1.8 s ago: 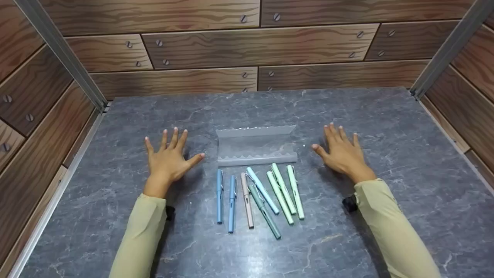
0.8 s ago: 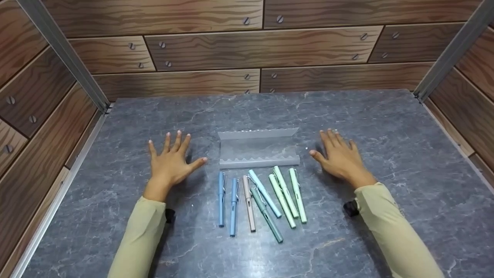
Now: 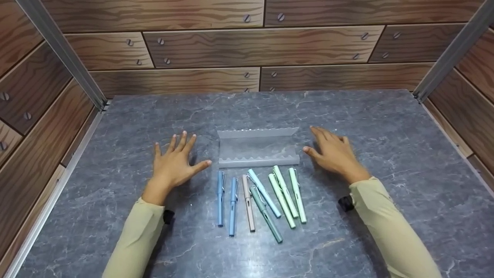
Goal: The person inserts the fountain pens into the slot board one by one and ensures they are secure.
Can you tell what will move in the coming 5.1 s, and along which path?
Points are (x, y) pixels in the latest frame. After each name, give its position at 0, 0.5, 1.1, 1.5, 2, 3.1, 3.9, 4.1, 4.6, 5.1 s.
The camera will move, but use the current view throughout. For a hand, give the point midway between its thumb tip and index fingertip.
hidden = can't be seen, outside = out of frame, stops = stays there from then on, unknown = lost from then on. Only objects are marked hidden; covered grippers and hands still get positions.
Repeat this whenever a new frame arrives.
blue fountain pen: (221, 199) (221, 199) (221, 199) (221, 199) (221, 199) (221, 199) (217, 198) (217, 199) (214, 200) (212, 189)
left hand: (212, 151) (213, 160) (223, 169) (228, 176) (230, 181) (233, 184) (231, 184) (230, 184) (228, 184) (224, 173)
right hand: (313, 141) (304, 138) (304, 133) (302, 133) stops

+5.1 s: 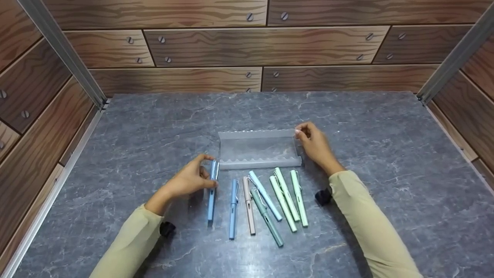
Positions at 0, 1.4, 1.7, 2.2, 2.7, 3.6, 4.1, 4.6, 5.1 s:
blue fountain pen: (212, 191) (216, 159) (216, 153) (213, 146) (214, 141) (217, 138) (219, 138) stops
left hand: (225, 175) (225, 144) (224, 139) (222, 132) (222, 128) (223, 126) (224, 126) (227, 126) (229, 127)

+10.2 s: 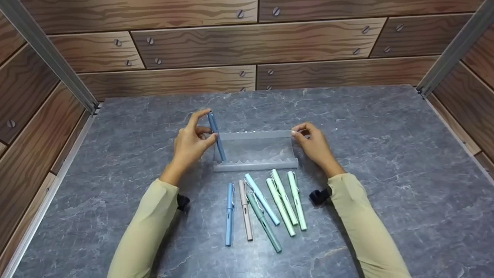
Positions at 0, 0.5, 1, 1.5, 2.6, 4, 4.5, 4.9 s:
left hand: (222, 127) (222, 127) (222, 131) (223, 133) (226, 132) (235, 173) (243, 188) (245, 194)

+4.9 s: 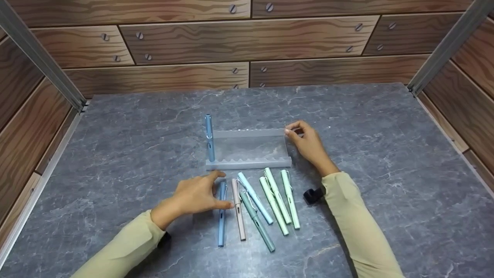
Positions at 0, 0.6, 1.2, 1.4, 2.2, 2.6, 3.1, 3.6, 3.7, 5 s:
blue fountain pen: (222, 214) (222, 214) (215, 212) (214, 212) (214, 198) (214, 185) (213, 170) (216, 155) (215, 153) (216, 137)
left hand: (238, 193) (235, 196) (233, 195) (233, 195) (232, 179) (229, 166) (226, 153) (228, 139) (227, 138) (227, 124)

